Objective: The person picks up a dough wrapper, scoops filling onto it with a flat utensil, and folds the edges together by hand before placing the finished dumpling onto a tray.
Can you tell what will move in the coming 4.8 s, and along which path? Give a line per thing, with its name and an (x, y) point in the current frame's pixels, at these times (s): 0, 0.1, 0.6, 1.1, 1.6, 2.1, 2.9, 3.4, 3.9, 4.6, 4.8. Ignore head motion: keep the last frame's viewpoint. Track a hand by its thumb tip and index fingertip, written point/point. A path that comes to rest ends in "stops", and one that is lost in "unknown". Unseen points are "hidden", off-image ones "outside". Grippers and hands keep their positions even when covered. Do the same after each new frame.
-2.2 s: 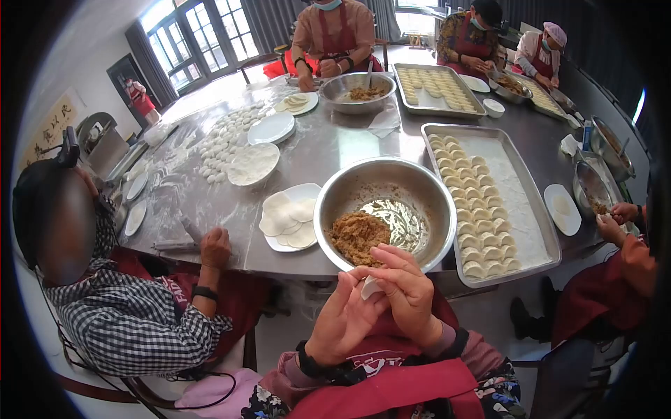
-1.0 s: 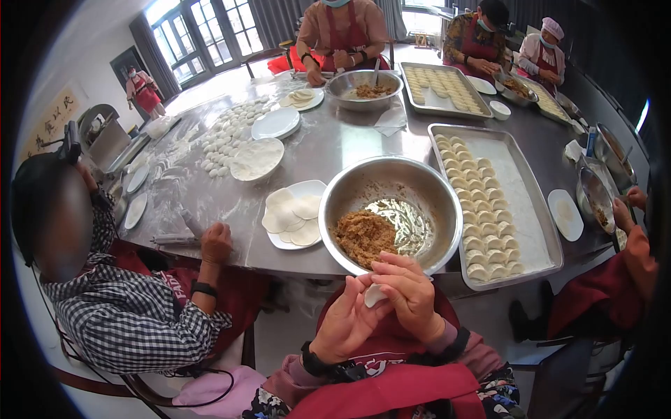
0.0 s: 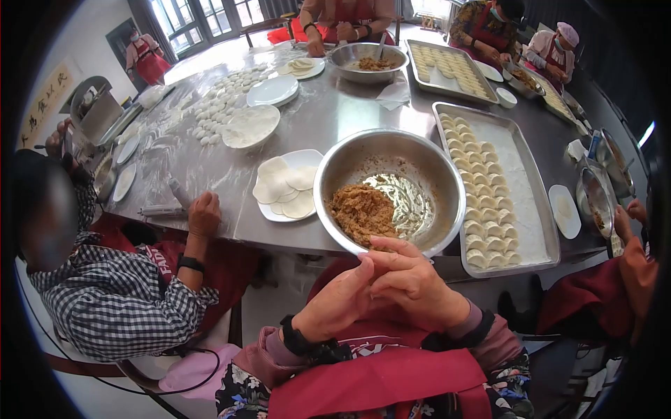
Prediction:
white pleated dumpling: (377, 286) (378, 286) (387, 287) (391, 283) (403, 277) (468, 248) (499, 134) (483, 137) stops
left hand: (363, 256)/(401, 262) (363, 258)/(400, 265) (368, 256)/(405, 264) (359, 253)/(402, 252) (358, 255)/(407, 251) (378, 226)/(419, 214) (281, 191)/(298, 182) (276, 185)/(284, 180) (273, 188)/(279, 183) (265, 198)/(261, 190) (268, 191)/(259, 176)
right hand: (379, 291)/(377, 289) (378, 293)/(377, 292) (391, 292)/(390, 290) (398, 279)/(393, 261) (404, 280)/(411, 249) (466, 256)/(473, 227) (498, 133)/(499, 130) (483, 137)/(482, 134) (483, 141)/(481, 137) (506, 180)/(503, 165) (470, 240)/(465, 218)

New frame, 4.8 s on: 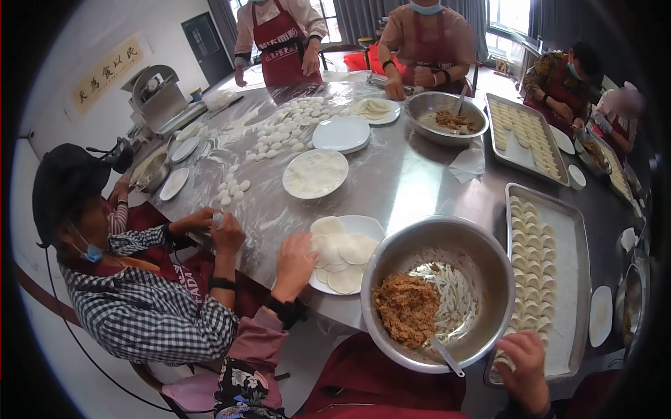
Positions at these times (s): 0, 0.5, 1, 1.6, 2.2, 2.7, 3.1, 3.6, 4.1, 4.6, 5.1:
round white dough wrapper: (315, 249) (315, 251) (313, 288) (318, 299) (373, 322) (361, 323) (359, 325) (360, 326) (353, 323) (345, 320) (352, 325)
flat metal filling spatula: (447, 356) (437, 352) (440, 350) (436, 327) (457, 325) (418, 338) (443, 333) (456, 335) (449, 323) (447, 320) (455, 319)
left hand: (316, 254)/(310, 236) (309, 251)/(302, 250) (299, 289)/(306, 276) (299, 301)/(311, 289) (347, 322)/(372, 306) (333, 321)/(359, 308) (332, 322)/(358, 310) (333, 323)/(358, 309) (326, 319)/(350, 307) (316, 317)/(342, 305) (325, 322)/(352, 308)
right hand: (499, 364)/(502, 346) (444, 376)/(449, 366) (450, 364)/(453, 354) (445, 341)/(444, 332) (478, 340)/(475, 334) (426, 368)/(426, 357) (460, 334)/(453, 329) (484, 329)/(478, 327) (471, 317)/(466, 316) (466, 314)/(462, 313) (482, 319)/(476, 316)

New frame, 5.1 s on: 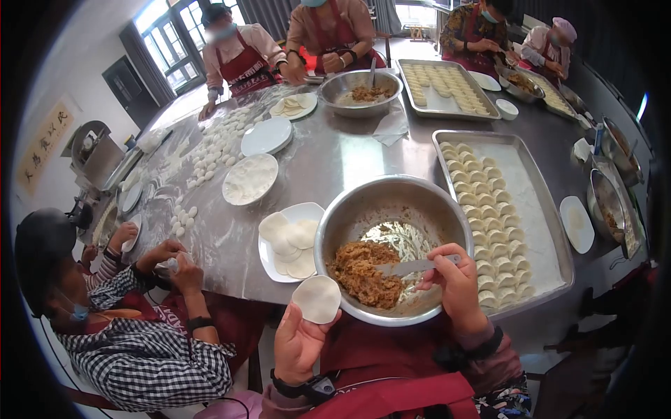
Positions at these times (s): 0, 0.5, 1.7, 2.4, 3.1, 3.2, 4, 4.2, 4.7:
round white dough wrapper: (317, 300) (362, 282) (351, 300) (356, 302) (346, 307) (332, 302) (382, 315) (384, 314) (374, 315)
flat metal filling spatula: (415, 266) (387, 303) (395, 299) (415, 283) (426, 279) (435, 271) hidden hidden hidden
left hand: (289, 303)/(311, 285) (321, 281)/(357, 264) (304, 292)/(350, 281) (312, 296)/(355, 283) (298, 299)/(342, 286) (286, 298)/(328, 282) (343, 304)/(382, 290) (376, 327)/(388, 294) (372, 329)/(367, 293)
right hand: (438, 256)/(431, 256) (410, 335)/(397, 324) (443, 289)/(431, 287) (457, 270)/(446, 271) (474, 265)/(462, 265) (485, 263)/(475, 262) (398, 338)/(401, 334) (401, 319)/(407, 314) (413, 316)/(418, 307)

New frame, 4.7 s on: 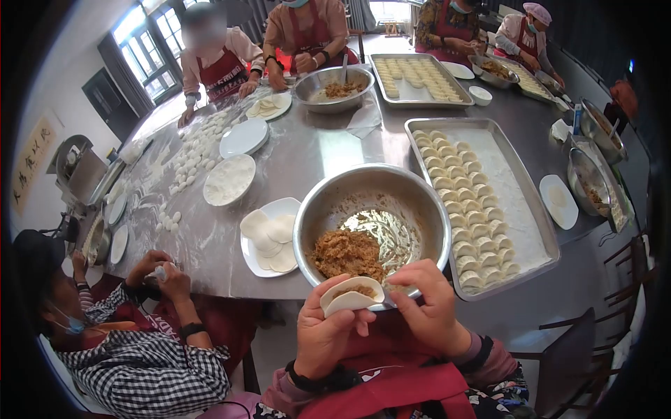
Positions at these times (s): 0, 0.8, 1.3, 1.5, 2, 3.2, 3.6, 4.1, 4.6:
round white dough wrapper: (352, 296) (352, 300) (354, 302) (355, 303) (358, 307) (348, 310) (346, 304) (342, 309) (338, 312)
left hand: (351, 311)/(344, 276) (357, 315)/(348, 285) (361, 313)/(357, 287) (361, 310)/(358, 284) (362, 317)/(365, 293) (357, 318)/(360, 297) (346, 311)/(343, 282) (350, 318)/(345, 286) (329, 306)/(329, 279)
right hand: (392, 296)/(395, 286) (374, 301)/(381, 290) (377, 298)/(381, 287) (376, 305)/(379, 293) (378, 299)/(380, 293) (360, 310)/(365, 305) (362, 312)/(364, 304) (356, 308)/(358, 299) (344, 311)/(347, 304)

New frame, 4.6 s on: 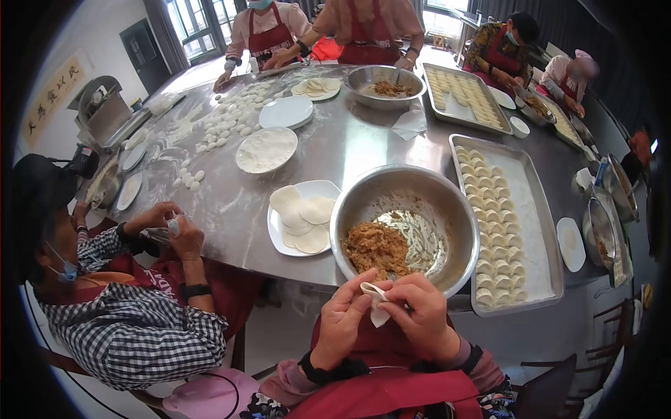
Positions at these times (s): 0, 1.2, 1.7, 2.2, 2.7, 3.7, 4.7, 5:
round white dough wrapper: (376, 303) (375, 304) (382, 308) (380, 314) (390, 328) (432, 351) (413, 369) (404, 362)
left hand: (368, 296)/(371, 269) (369, 302)/(372, 282) (378, 310)/(380, 283) (380, 314)/(382, 286) (384, 323)/(381, 289) (439, 354)/(436, 331) (384, 368)/(426, 343) (373, 354)/(416, 336)
right hand: (384, 303)/(389, 296) (379, 301)/(384, 293) (381, 301)/(386, 288) (382, 303)/(385, 297) (385, 323)/(382, 315) (443, 351)/(444, 343) (437, 361)/(421, 342) (420, 353)/(412, 338)

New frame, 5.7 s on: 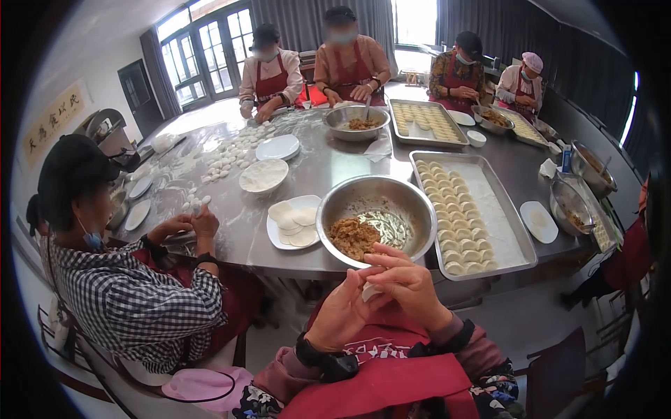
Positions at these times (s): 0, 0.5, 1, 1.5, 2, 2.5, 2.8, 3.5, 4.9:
round white dough wrapper: (370, 291) (385, 289) (385, 289) (386, 288) (386, 288) (393, 285) (404, 276) (424, 268) (454, 165)
left hand: (344, 268)/(381, 266) (363, 262)/(398, 269) (373, 269)/(406, 280) (376, 268)/(405, 278) (367, 259)/(401, 264) (364, 263)/(398, 265) (373, 255)/(407, 256) (395, 237)/(425, 242) (277, 212)/(287, 208)
right hand: (378, 288)/(369, 278) (387, 288)/(379, 282) (385, 303)/(387, 299) (380, 305)/(381, 299) (389, 285)/(384, 277) (397, 277)/(391, 268) (411, 272)/(407, 253) (422, 276)/(421, 253) (453, 165)/(453, 164)

